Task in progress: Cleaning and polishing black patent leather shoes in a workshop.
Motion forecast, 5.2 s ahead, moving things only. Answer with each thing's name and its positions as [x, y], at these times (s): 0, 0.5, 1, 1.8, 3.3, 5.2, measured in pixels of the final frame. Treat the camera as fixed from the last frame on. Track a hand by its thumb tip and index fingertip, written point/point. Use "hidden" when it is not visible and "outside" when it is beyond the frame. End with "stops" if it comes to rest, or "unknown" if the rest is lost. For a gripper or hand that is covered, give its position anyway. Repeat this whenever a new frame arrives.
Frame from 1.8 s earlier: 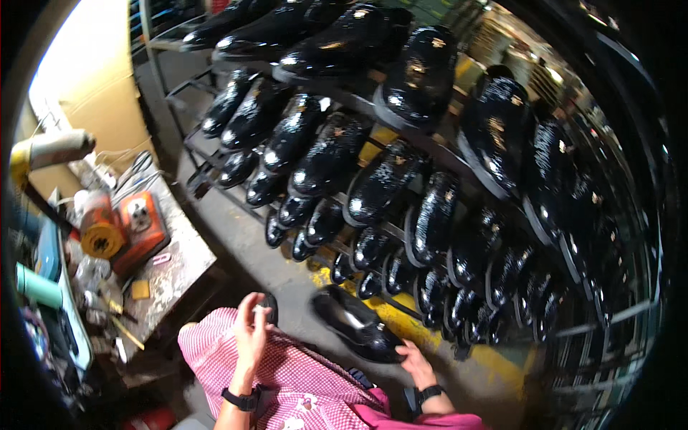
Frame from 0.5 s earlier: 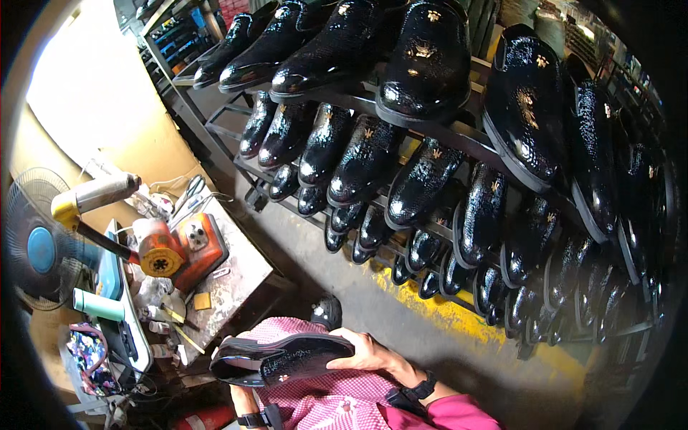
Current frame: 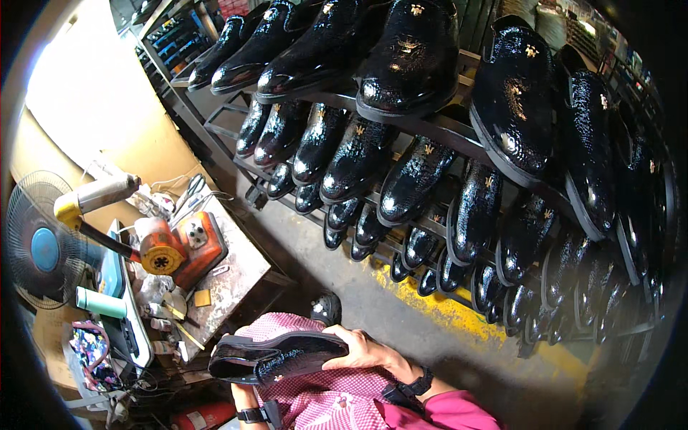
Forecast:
black patent leather loafer: [277, 358] [279, 354] [279, 355] [271, 361] [262, 285] [189, 203]
left hand: [234, 366]/[250, 355] [233, 352]/[248, 340] [235, 351]/[247, 337] [246, 342]/[254, 327] [230, 334]/[248, 324] [244, 350]/[258, 342]
right hand: [327, 367]/[324, 331] [328, 361]/[326, 327] [325, 362]/[325, 327] [315, 368]/[309, 333] [309, 311]/[315, 276] [212, 207]/[221, 202]

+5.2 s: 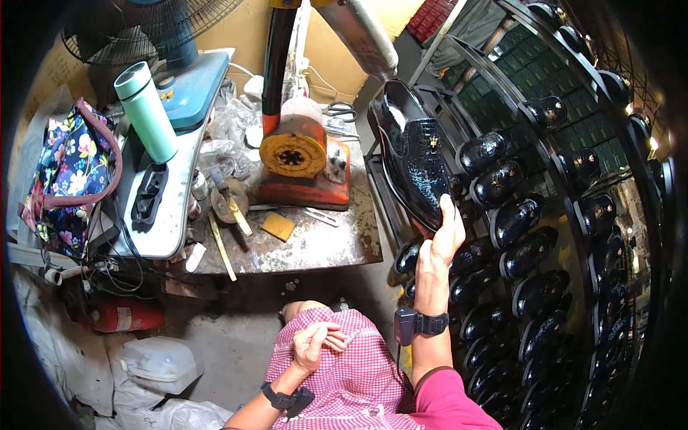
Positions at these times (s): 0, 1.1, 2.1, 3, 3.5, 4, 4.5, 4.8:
black patent leather loafer: [412, 156] [385, 128] [370, 368] [414, 365] [436, 398] [437, 376] stops
left hand: [321, 328]/[337, 327] [317, 329]/[332, 329] [299, 331]/[329, 328] [341, 340]/[357, 334] [374, 349]/[372, 345] [354, 349]/[357, 347] stops
right hand: [449, 196]/[445, 194] [419, 165]/[406, 165] [459, 323]/[426, 323] [453, 379]/[444, 369] [427, 415]/[422, 412] [439, 383]/[436, 378] [425, 387]/[424, 396] [438, 396]/[428, 395]

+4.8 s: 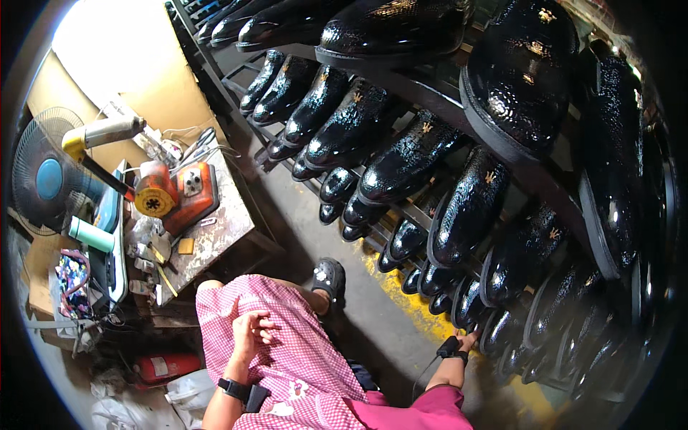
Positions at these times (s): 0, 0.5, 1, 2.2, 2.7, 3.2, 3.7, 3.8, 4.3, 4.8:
black patent leather loafer: [474, 322] [470, 346] [362, 294] [199, 152] [180, 141] [183, 136] [183, 145] [187, 147] [221, 136] [208, 132]
left hand: [246, 310]/[264, 314] [257, 310]/[273, 310] [249, 299]/[261, 298] [228, 295]/[232, 291] stops
right hand: [478, 328]/[470, 330] [469, 362]/[467, 356] [412, 324]/[407, 308] [231, 144]/[234, 142] [211, 123]/[215, 126] [214, 115]/[217, 119] [205, 133]/[214, 114] [209, 138]/[219, 114] [246, 127]/[255, 124] [235, 120]/[241, 121]

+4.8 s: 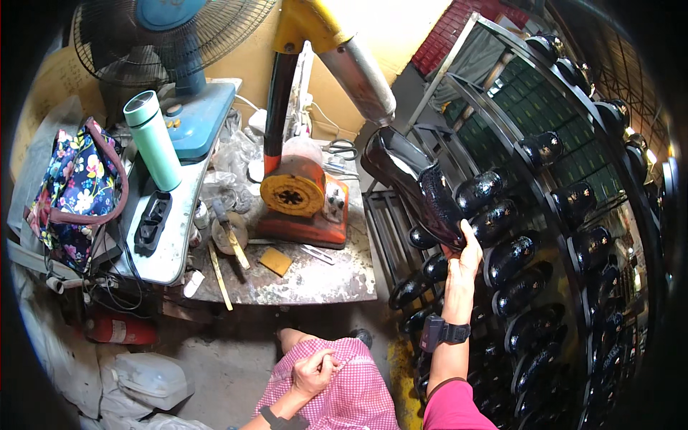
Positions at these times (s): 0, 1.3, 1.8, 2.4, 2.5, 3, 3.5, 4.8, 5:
black patent leather loafer: [415, 188] [385, 219] [347, 363] [359, 390] [360, 388] [366, 397] [353, 383] [337, 387] [335, 385]
left hand: [329, 356]/[333, 354] [324, 355]/[328, 351] [255, 326]/[292, 316] [307, 376]/[322, 362] [306, 378]/[319, 359] [334, 409]/[338, 379] [283, 373]/[300, 358] [250, 375]/[254, 382] [248, 379]/[254, 385]
right hand: [465, 221]/[461, 221] [424, 265]/[412, 270] [413, 371]/[417, 336] [428, 371]/[423, 343] [427, 366]/[420, 345] [434, 373]/[421, 356] [424, 363]/[411, 352] [397, 385]/[405, 364] [396, 387]/[403, 365]

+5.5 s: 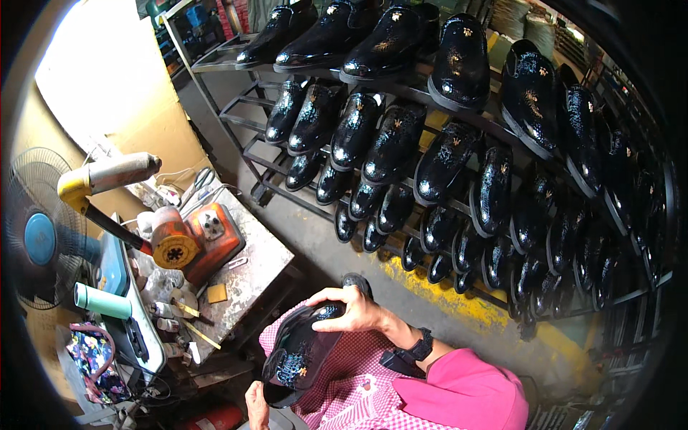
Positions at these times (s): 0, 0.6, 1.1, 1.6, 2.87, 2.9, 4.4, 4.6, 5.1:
black patent leather loafer: [299, 352] [295, 351] [296, 342] [299, 345] [303, 350] [303, 350] [495, 311] [490, 300] [479, 296]
left hand: [257, 382]/[266, 380] [251, 374]/[265, 365] [235, 371]/[251, 363] [238, 371]/[253, 368] [237, 374]/[253, 361] [236, 373]/[252, 360] [318, 322]/[325, 320] stops
right hand: [318, 326]/[312, 305] [318, 321]/[312, 301] [325, 297]/[321, 287] [333, 284]/[324, 286] [337, 312]/[326, 308] [337, 314]/[326, 309] [496, 328]/[492, 324] [494, 304]/[491, 302] [479, 282]/[476, 278]

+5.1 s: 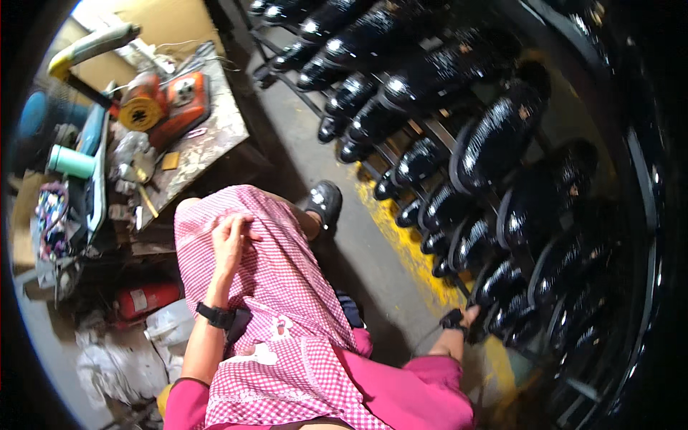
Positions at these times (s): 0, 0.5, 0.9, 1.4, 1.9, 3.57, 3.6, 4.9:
black patent leather loafer: hidden hidden [486, 299] [472, 321] [362, 224] [182, 50] [182, 49] [209, 90]
left hand: [238, 215]/[249, 217] [245, 215]/[256, 217] [245, 214]/[257, 217] [245, 216]/[258, 219] [217, 198]/[239, 193] [212, 203]/[213, 197] stops
right hand: [456, 254]/[456, 247] [488, 246]/[483, 240] [493, 281]/[485, 275] [471, 347]/[459, 340] [430, 260]/[423, 247] [221, 25]/[220, 31] [219, 24]/[219, 29] [253, 78]/[251, 87]

